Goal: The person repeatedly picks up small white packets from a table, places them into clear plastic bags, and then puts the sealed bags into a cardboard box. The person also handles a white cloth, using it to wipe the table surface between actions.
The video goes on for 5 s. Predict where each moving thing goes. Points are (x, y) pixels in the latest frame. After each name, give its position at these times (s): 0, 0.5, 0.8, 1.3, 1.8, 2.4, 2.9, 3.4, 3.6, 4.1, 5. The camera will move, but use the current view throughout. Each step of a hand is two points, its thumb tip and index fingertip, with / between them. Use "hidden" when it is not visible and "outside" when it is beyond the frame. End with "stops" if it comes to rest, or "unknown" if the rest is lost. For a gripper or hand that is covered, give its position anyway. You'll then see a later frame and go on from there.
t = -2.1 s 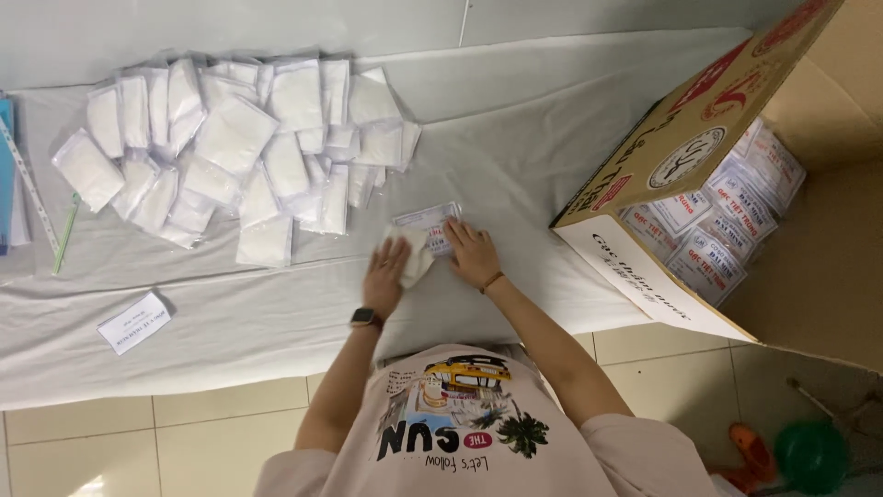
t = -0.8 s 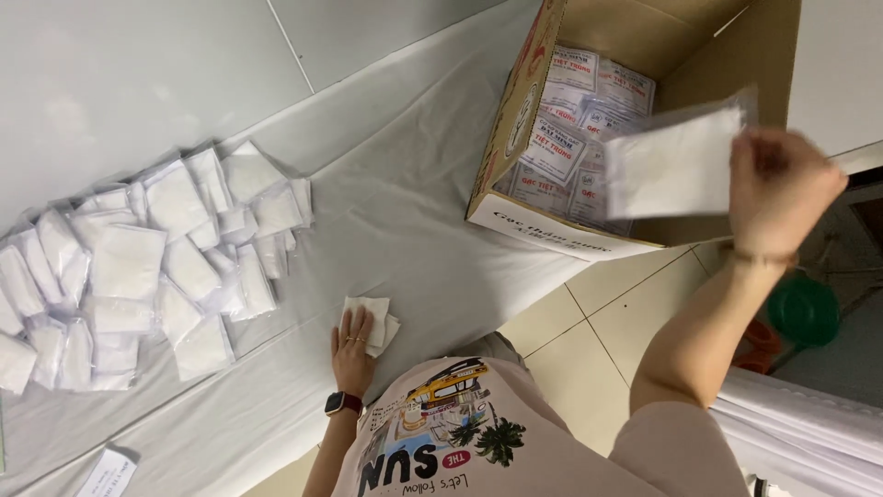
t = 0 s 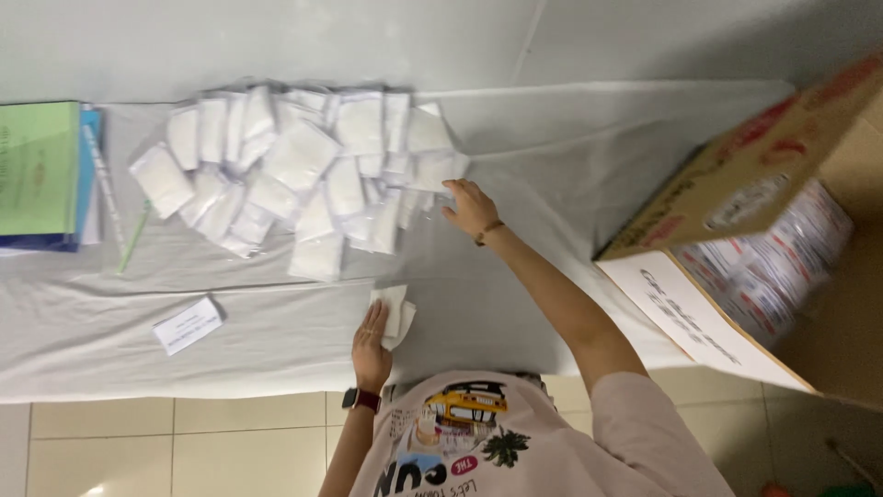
folded white cloth: (393, 315) (372, 325) (434, 270) (441, 295) (495, 299) (498, 303) (441, 300) (371, 322) (370, 321) (471, 294) (464, 297)
white gauze packet: (429, 130) (448, 168) (475, 266) (498, 276) (542, 316) (760, 284) hidden hidden hidden hidden hidden
white gauze packet: (432, 170) (432, 170) (432, 170) (432, 170) (432, 170) (432, 170) (432, 170) (453, 178) (454, 183) (483, 284) (563, 308)
left hand: (371, 343)/(385, 304) (363, 363)/(363, 317) (424, 289)/(436, 261) (414, 311)/(436, 279) (480, 311)/(503, 295) (467, 315)/(500, 295) (417, 324)/(437, 288) (363, 357)/(362, 313) (364, 357)/(361, 312) (456, 304)/(486, 287) (432, 309)/(464, 284)
right hand: (442, 208)/(443, 184) (464, 164)/(462, 160) (506, 258)/(502, 262) (531, 285)/(526, 282) (550, 323)/(547, 323) (765, 266)/(732, 264) (653, 244)/(653, 237) (463, 195)/(441, 168) (466, 196)/(456, 186) (499, 313)/(499, 304) (591, 322)/(589, 312)

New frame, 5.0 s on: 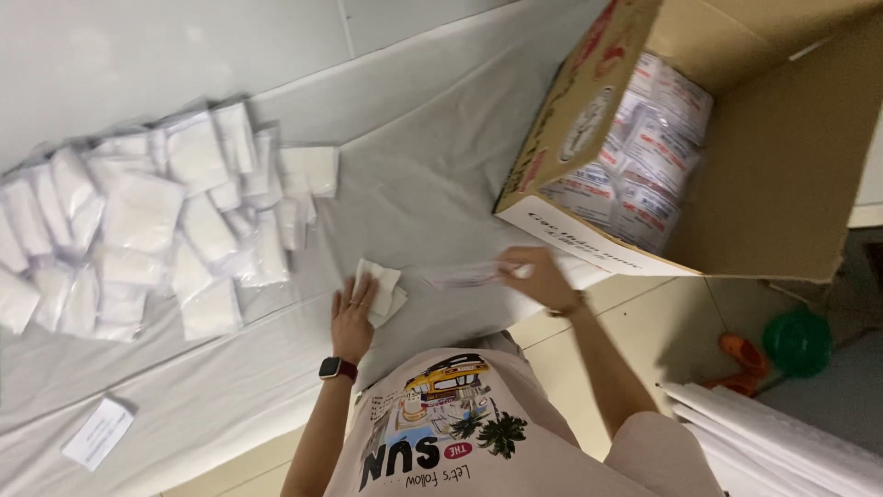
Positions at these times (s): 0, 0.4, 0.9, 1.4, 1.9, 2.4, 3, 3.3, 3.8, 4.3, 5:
folded white cloth: (381, 291) (378, 286) (379, 292) (322, 327) (326, 276) (418, 281) (414, 262) (391, 267) (388, 265) (384, 266) (324, 306)
white gauze packet: (464, 275) (693, 126) hidden hidden hidden hidden hidden hidden hidden hidden hidden
white gauze packet: (310, 170) (310, 170) (310, 170) (317, 169) (388, 260) (424, 266) (426, 260) (446, 269) (691, 174) (644, 191) hidden
left hand: (354, 315)/(376, 279) (356, 309)/(373, 275) (358, 318)/(372, 282) (312, 363)/(308, 320) (324, 312)/(318, 274) (394, 295)/(411, 266) (406, 283)/(429, 254) (372, 285)/(389, 257) (371, 283)/(385, 255) (368, 286)/(381, 256) (328, 335)/(320, 308)
right hand: (498, 276)/(494, 266) (672, 139)/(668, 137) (502, 200)/(493, 202) (338, 190)/(326, 160) (408, 226)/(412, 234) (443, 255)/(446, 252) (444, 274)/(438, 263) (475, 265)/(473, 262) (738, 177)/(744, 171) (645, 190)/(619, 195) (642, 234)/(637, 213)

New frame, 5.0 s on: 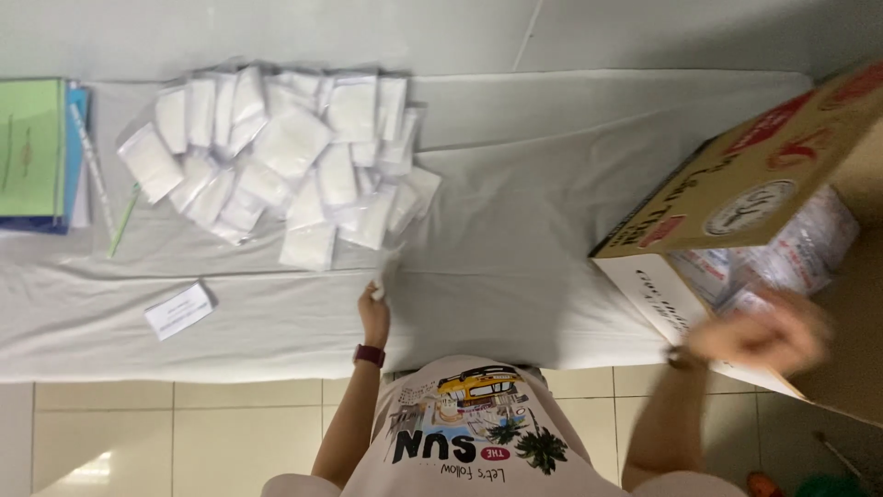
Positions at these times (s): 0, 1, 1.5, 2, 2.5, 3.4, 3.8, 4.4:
folded white cloth: (386, 273) (337, 269) (430, 246) (409, 291) (481, 280) (467, 279) (414, 288) (386, 260)
white gauze packet: (370, 217) (378, 207) (463, 251) (480, 246) (481, 315) hidden hidden hidden
white gauze packet: (402, 207) (402, 207) (402, 207) (402, 207) (402, 207) (402, 207) (402, 207) (418, 241)
left hand: (379, 301)/(383, 274) (332, 277)/(337, 273) (423, 266)/(436, 237) (392, 309)/(415, 286) (466, 288)/(491, 272) (441, 288)/(470, 267) (394, 310)/(412, 276) (372, 285)/(379, 251)
right hand: (762, 325)/(761, 304) (386, 221)/(390, 217) (480, 256)/(482, 251) (511, 258)/(505, 248) (497, 319)/(492, 313) outside (463, 215)/(462, 202) (437, 258)/(422, 251)

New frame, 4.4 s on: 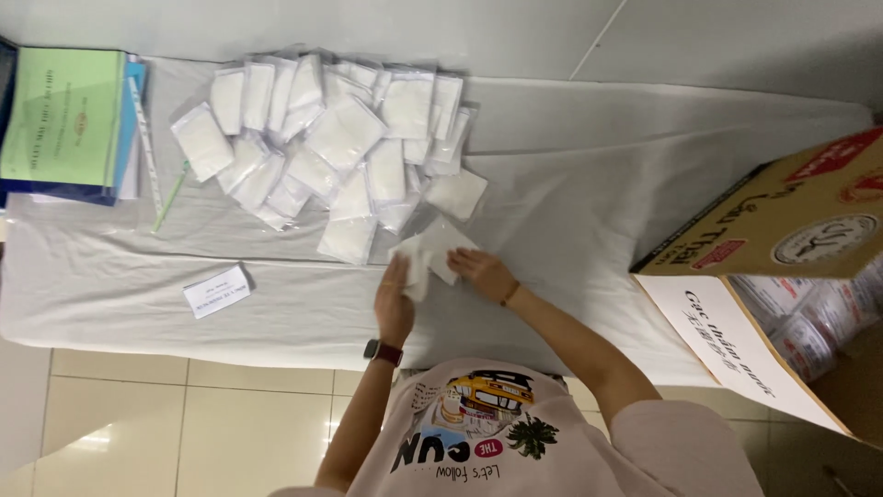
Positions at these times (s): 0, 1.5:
folded white cloth: (411, 265) (454, 278)
white gauze packet: (446, 248) outside
left hand: (395, 289)/(406, 256) (435, 293)/(459, 268)
right hand: (462, 267)/(448, 258) outside

